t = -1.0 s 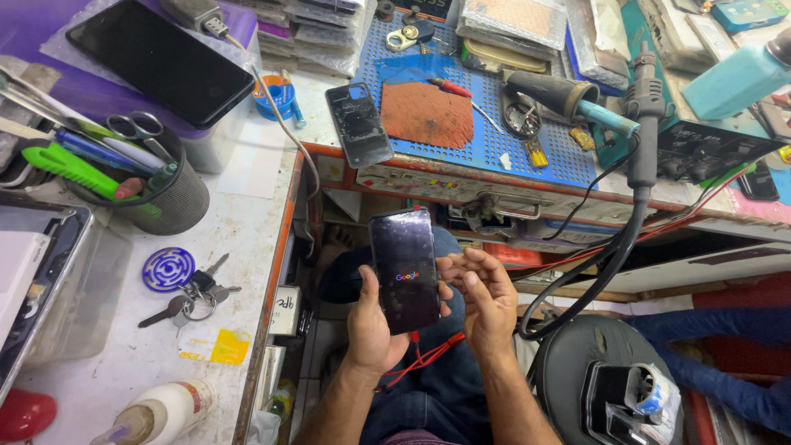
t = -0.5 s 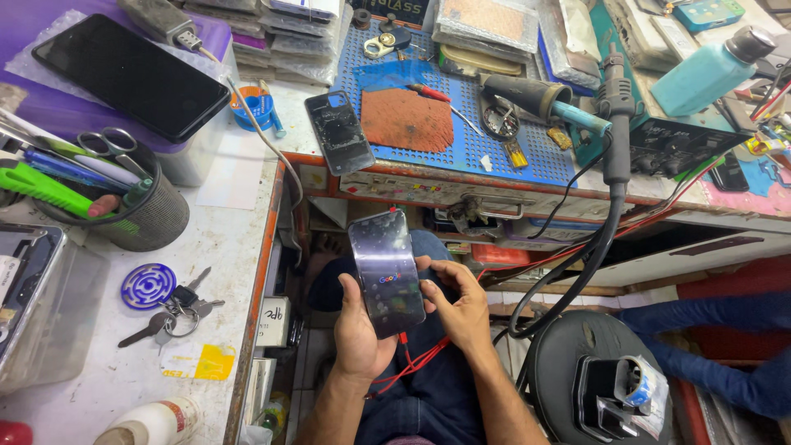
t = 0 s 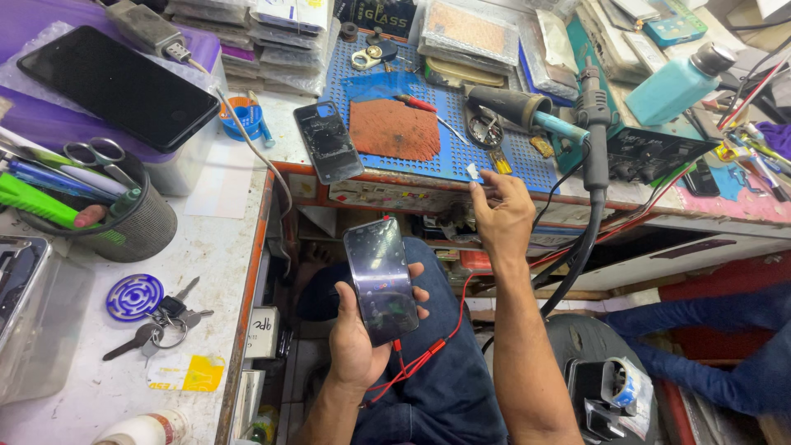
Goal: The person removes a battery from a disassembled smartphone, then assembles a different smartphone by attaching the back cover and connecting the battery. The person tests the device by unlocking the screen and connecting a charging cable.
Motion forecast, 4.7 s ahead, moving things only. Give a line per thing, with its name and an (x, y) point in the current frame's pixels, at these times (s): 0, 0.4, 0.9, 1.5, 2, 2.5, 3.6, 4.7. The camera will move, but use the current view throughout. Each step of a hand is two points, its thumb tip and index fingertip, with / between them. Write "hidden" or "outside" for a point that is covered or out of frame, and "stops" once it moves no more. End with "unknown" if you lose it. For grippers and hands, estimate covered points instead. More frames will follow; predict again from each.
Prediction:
black smartphone with Google boot screen: (381, 281) (382, 281) (385, 281) (382, 278) (370, 275) (356, 282) (356, 273) (347, 270)
small clear plastic piece: (472, 171) (476, 169) (481, 170) (488, 179) (288, 177) hidden (191, 203) (191, 203)
red charging cable: (423, 357) (421, 358) (419, 360) (418, 358) (404, 374) (391, 375) (405, 376) (401, 375)
left hand: (335, 282)/(398, 258) (336, 281)/(399, 259) (338, 282)/(402, 259) (337, 280)/(400, 257) (329, 267)/(384, 255) (316, 269)/(353, 248) (312, 276)/(372, 251) (304, 268)/(358, 245)
right hand: (475, 184)/(483, 172) (485, 172)/(488, 170) (491, 172)/(488, 172) (504, 185)/(500, 181) (314, 188)/(306, 179) (195, 234)/(179, 210) outside (372, 165)/(376, 152)

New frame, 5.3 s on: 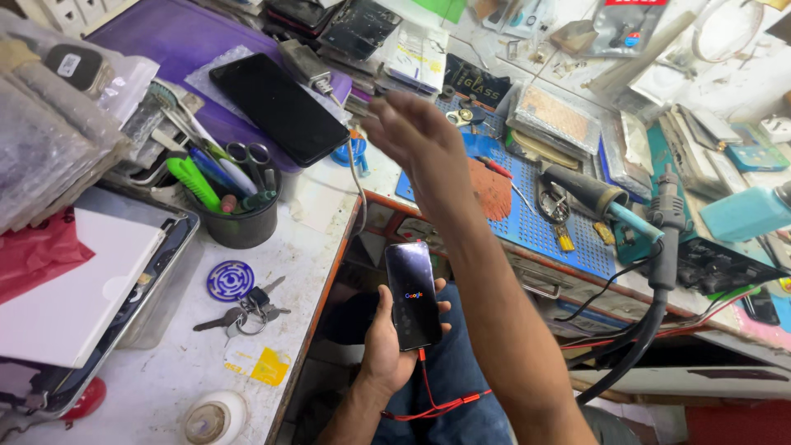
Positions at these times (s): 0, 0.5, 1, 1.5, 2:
black smartphone with Google boot screen: (413, 295) (420, 300) (439, 316) (441, 319) (500, 332)
red charging cable: (450, 405) (459, 411) (465, 420) (454, 425) (471, 441)
left hand: (378, 286)/(426, 276) (382, 292)/(432, 277) (400, 318)/(444, 286) (418, 343)/(445, 299) (447, 360)/(455, 303)
right hand: (399, 120)/(393, 106) outside outside (436, 382)/(463, 322) (536, 384)/(475, 340)

